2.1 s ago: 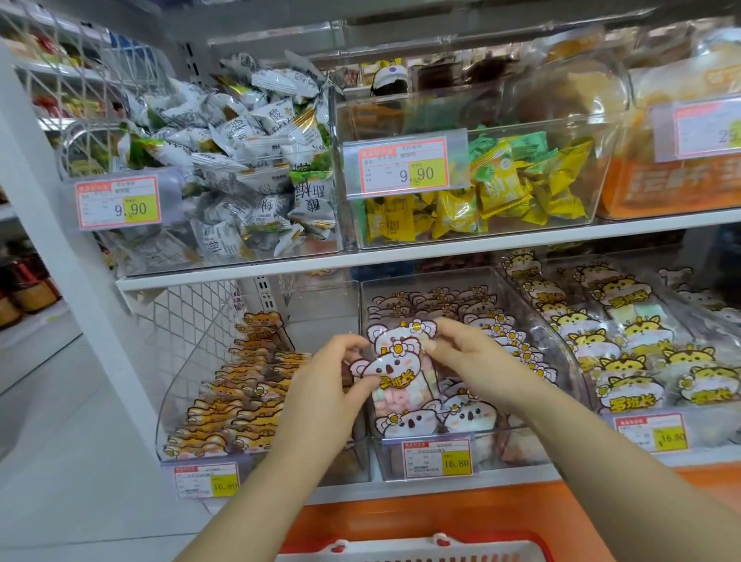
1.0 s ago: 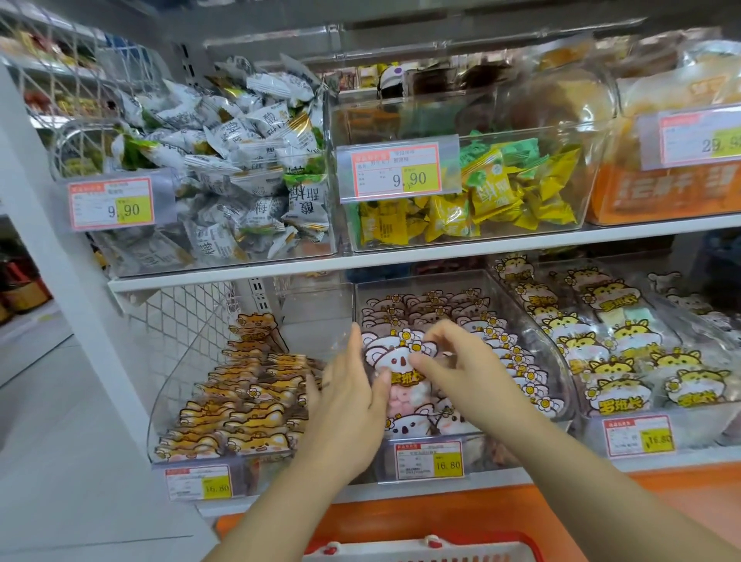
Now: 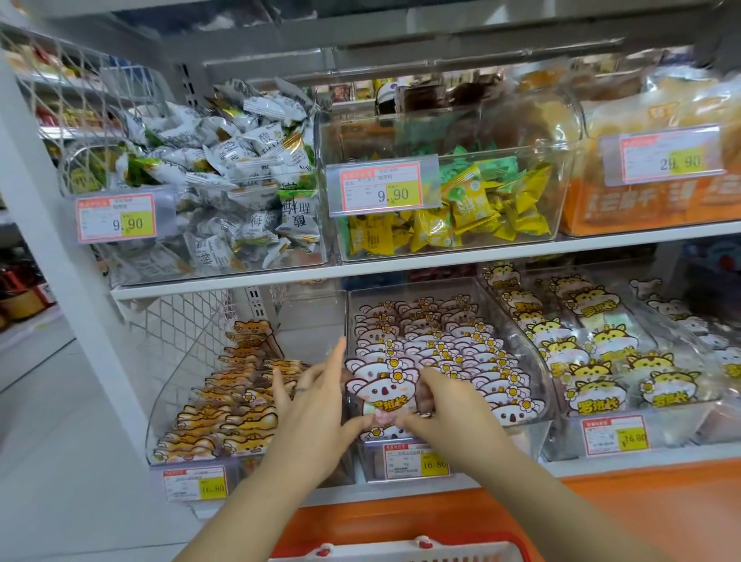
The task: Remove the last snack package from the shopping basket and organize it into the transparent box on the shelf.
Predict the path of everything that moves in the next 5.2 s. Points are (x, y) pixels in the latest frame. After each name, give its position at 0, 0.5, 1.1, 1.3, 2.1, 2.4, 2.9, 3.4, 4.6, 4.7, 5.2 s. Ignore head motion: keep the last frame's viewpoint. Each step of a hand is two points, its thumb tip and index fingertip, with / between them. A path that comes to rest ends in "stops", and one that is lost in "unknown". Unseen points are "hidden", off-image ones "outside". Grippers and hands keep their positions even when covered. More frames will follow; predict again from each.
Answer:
koala candy packet: (387, 397) (386, 386) (388, 376) (385, 383) (383, 369) (437, 340) (440, 372) (431, 381) (433, 381) (439, 380) (437, 374)
koala candy packet: (381, 370) (379, 360) hidden hidden hidden (391, 379) (390, 386) (393, 390) stops
left hand: (380, 408)/(334, 326) (370, 388)/(342, 336) (366, 367)/(357, 357) (368, 385)/(353, 356) (390, 410)/(372, 344) (408, 403)/(378, 330) (404, 436)/(386, 407) (419, 425)/(404, 370) (411, 410)/(404, 365) (405, 403)/(396, 358) (410, 430)/(392, 337)
right hand: (393, 417)/(419, 403) (387, 399)/(405, 365) (390, 376)/(397, 348) (386, 380)/(402, 358) (402, 370)/(395, 350) (462, 340)/(461, 320) (440, 376)/(441, 346) (433, 389)/(439, 402) (421, 397)/(428, 353) (423, 401)/(446, 343) (425, 410)/(442, 332)

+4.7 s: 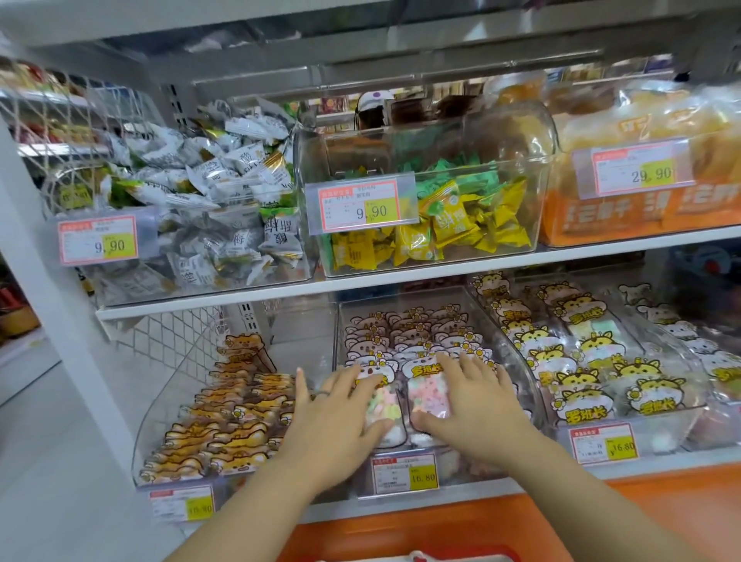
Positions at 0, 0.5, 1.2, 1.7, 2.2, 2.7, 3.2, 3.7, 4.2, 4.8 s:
koala candy packet: (427, 390) (425, 385) (427, 369) (434, 362) (379, 353) (368, 374) stops
koala candy packet: (381, 403) (379, 404) (381, 410) (386, 419) (381, 419) (380, 418) (378, 419) (373, 415) (382, 418) (376, 405)
left hand: (393, 415)/(384, 369) (398, 442)/(380, 348) (396, 454)/(380, 368) (386, 459)/(390, 370) (366, 435)/(380, 382) (374, 429)/(367, 365) (387, 437)/(355, 373) (395, 417)/(313, 352) (379, 426)/(351, 407) (354, 450)/(331, 404)
right hand: (411, 412)/(435, 352) (414, 421)/(429, 342) (435, 395)/(434, 351) (439, 387)/(442, 357) (389, 376)/(390, 353) (406, 396)/(391, 398) (414, 403)/(422, 408) (407, 416)/(399, 421) (401, 427)/(416, 435) (424, 453)/(422, 437)

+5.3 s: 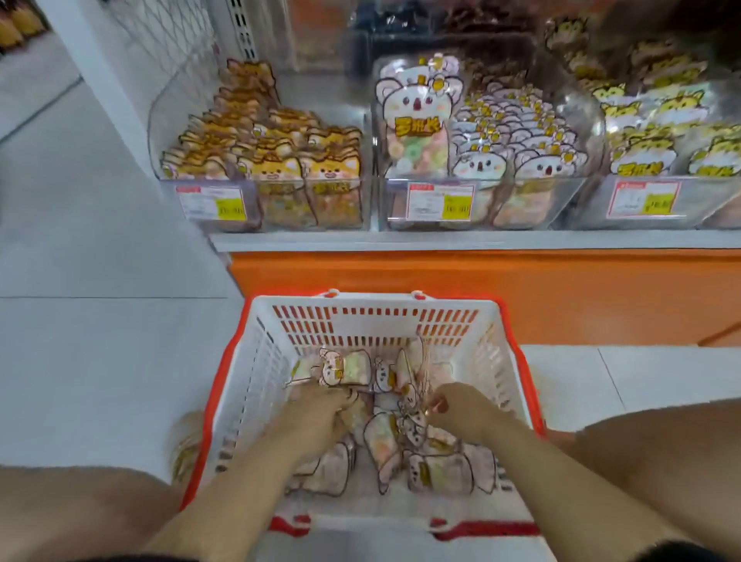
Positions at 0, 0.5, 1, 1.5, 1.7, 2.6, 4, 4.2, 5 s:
koala candy packet: (431, 437) (426, 446) (427, 443) (418, 364) (419, 320) (428, 252) (489, 135) (491, 142) (504, 125)
koala candy packet: (383, 443) (383, 443) (385, 444) (367, 391) (359, 376) (365, 282) (367, 170) (368, 172) (382, 168)
left hand: (346, 424)/(356, 408) (339, 484)/(352, 442) (378, 449)/(378, 437) (357, 378)/(359, 368) (361, 347)/(367, 349) (376, 294)/(392, 280) (375, 178)/(372, 157) (374, 180)/(372, 159) (390, 180)/(388, 152)
right hand: (425, 419)/(426, 416) (452, 472)/(441, 466) (443, 432)/(449, 435) (431, 363)/(434, 369) (431, 330)/(416, 341) (449, 254)/(444, 285) (509, 159)/(508, 159) (506, 171)/(505, 176) (492, 151)/(520, 136)

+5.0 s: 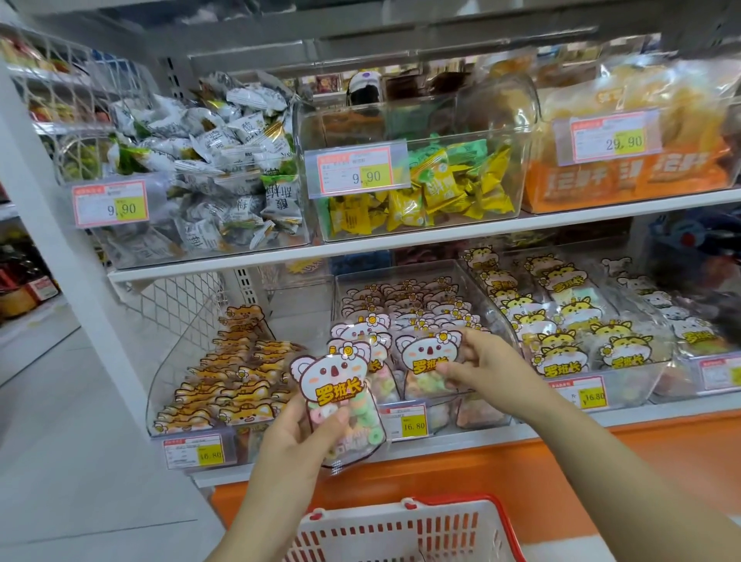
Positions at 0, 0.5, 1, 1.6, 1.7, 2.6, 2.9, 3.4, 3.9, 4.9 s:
koala candy packet: (430, 365) (443, 376) (439, 367) (444, 366) (444, 368) (440, 362) stops
koala candy packet: (340, 403) (400, 363) (492, 348) (488, 357) (487, 358) (492, 354) stops
left hand: (346, 417)/(342, 393) (401, 374)/(402, 350) (433, 371)/(440, 327) (440, 357)/(452, 313) (435, 364)/(454, 319) (422, 392)/(421, 334) (362, 491)/(374, 476) outside outside outside
right hand: (436, 368)/(453, 359) (479, 309)/(468, 284) (502, 343)/(509, 313) (494, 359)/(497, 330) (495, 358)/(496, 330) (495, 364)/(495, 306) (439, 456)/(426, 445) outside outside outside

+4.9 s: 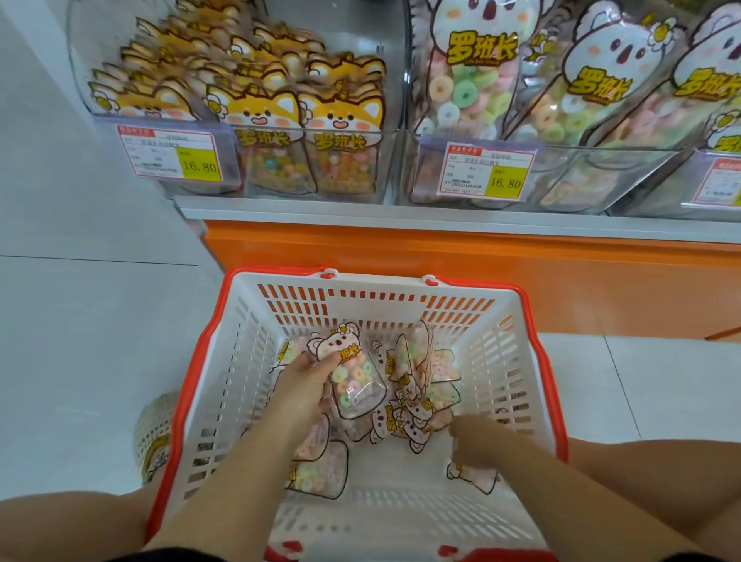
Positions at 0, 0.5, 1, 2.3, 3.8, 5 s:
koala candy packet: (350, 371) (342, 378) (340, 365) outside outside (690, 34)
koala candy packet: (472, 466) (453, 472) (429, 402) outside outside outside
left hand: (342, 353)/(340, 365) (332, 360)/(330, 379) (337, 335)/(338, 333) outside outside outside
right hand: (459, 456)/(452, 439) (463, 457)/(446, 431) (437, 416)/(438, 394) outside outside (697, 22)/(714, 9)

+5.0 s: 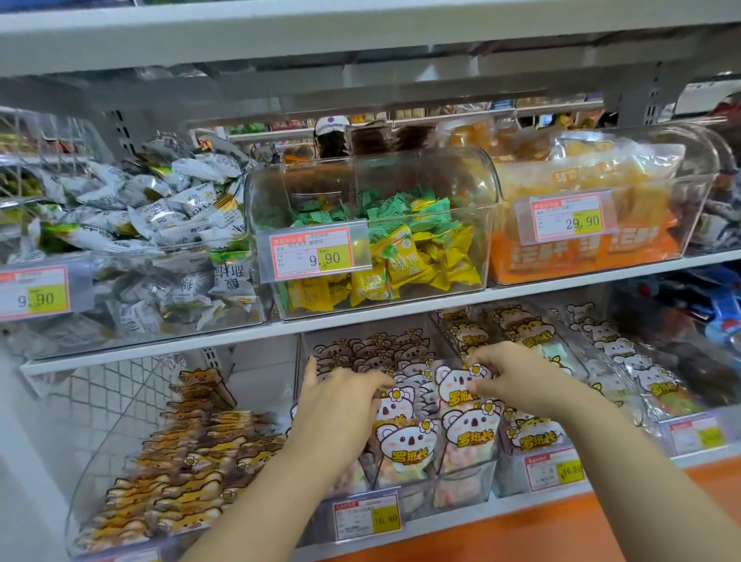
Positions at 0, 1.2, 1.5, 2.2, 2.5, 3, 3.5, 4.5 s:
koala candy packet: (461, 392) (452, 395) (461, 395) (459, 390) (460, 390) (464, 392) (445, 411) (441, 413)
left hand: (373, 385)/(392, 367) (378, 384)/(398, 368) (382, 389)/(399, 377) (406, 419)/(396, 425) (396, 424)/(389, 438) (391, 432)/(385, 441) (391, 430)/(383, 440) (385, 447)/(361, 371)
right hand: (463, 383)/(464, 380) (452, 383)/(447, 375) (468, 390)/(461, 384) (455, 371)/(446, 375) (455, 368)/(439, 369) (455, 372)/(453, 377) (442, 390)/(427, 399) (435, 431)/(423, 362)

